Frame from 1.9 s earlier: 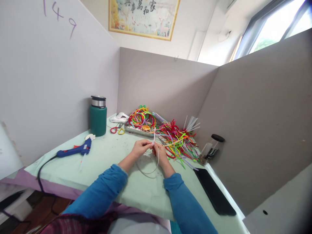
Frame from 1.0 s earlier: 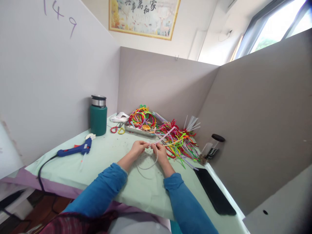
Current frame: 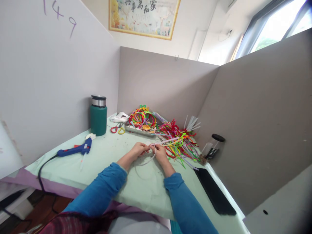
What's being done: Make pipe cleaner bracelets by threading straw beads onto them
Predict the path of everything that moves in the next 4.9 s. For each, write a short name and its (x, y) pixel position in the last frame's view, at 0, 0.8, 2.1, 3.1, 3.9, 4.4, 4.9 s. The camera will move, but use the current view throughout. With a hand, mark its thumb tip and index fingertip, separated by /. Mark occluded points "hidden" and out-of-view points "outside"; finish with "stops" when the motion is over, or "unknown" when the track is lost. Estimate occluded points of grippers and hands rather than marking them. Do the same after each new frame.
pale pink pipe cleaner: (163, 142) (151, 133) (145, 133) (144, 138) (144, 137) (145, 136) (147, 136)

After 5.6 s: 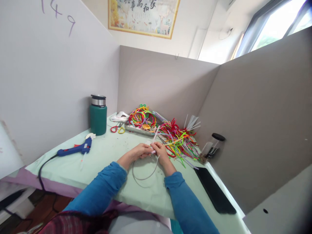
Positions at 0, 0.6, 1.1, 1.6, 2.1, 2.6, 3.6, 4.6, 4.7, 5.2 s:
thin white plastic hoop: (145, 166) (147, 163) (149, 159) stops
pale pink pipe cleaner: (155, 138) (160, 138) (164, 142) (164, 144) (164, 144) (163, 146) (164, 144) (163, 142) stops
left hand: (155, 150)/(151, 153) (154, 146)/(150, 147) (152, 143)/(150, 143) (150, 143)/(148, 145) (150, 143)/(147, 145) (151, 143)/(147, 145) (151, 144)/(149, 144) stops

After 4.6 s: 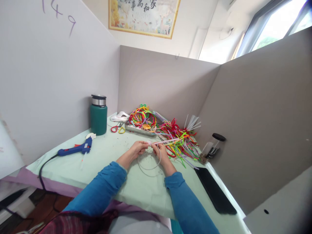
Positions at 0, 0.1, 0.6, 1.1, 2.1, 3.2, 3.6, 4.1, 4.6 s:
pale pink pipe cleaner: (163, 142) (163, 142) (162, 141) (162, 141) (152, 134) (141, 137) (139, 138) (140, 138) (142, 139)

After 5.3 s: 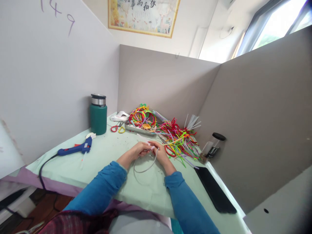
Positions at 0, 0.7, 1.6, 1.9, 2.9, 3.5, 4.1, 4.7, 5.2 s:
thin white plastic hoop: (145, 162) (147, 162) (149, 159) stops
pale pink pipe cleaner: (149, 144) (151, 144) (150, 144) (148, 144) (148, 143) (152, 139) (160, 139) stops
left hand: (153, 148)/(149, 151) (153, 145)/(149, 148) (152, 142)/(150, 144) (151, 141)/(147, 145) (151, 140)/(146, 144) (152, 140)/(149, 143) (152, 139)/(147, 144) (151, 140)/(146, 145) (151, 142)/(147, 145)
right hand: (152, 148)/(148, 142) (150, 145)/(148, 146) (150, 146)/(148, 149) (149, 147)/(147, 148) (149, 146)/(148, 148) (152, 142)/(150, 148) (152, 142)/(154, 146) (150, 144)/(151, 147) (151, 144)/(152, 148)

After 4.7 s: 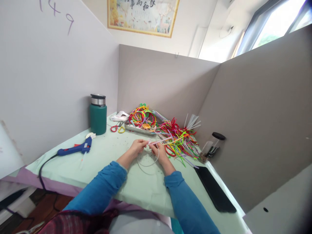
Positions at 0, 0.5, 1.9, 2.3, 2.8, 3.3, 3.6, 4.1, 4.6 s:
pale pink pipe cleaner: (160, 141) (160, 141) (160, 144) (160, 146) (156, 137) (156, 137) (157, 137) (142, 139) (147, 143)
left hand: (151, 140)/(146, 145) (151, 142)/(147, 145) (151, 144)/(147, 147) (152, 145)/(148, 148) stops

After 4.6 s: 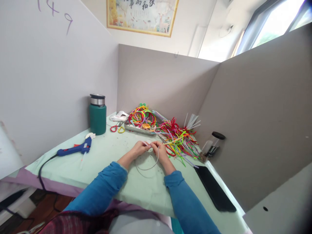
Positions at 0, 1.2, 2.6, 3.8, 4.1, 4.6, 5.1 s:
thin white plastic hoop: (147, 160) (146, 163) (148, 159) (148, 157) (149, 157) (148, 156) (147, 153)
pale pink pipe cleaner: (147, 143) (157, 138) (159, 140) (157, 140) (157, 140) (158, 142) (159, 143)

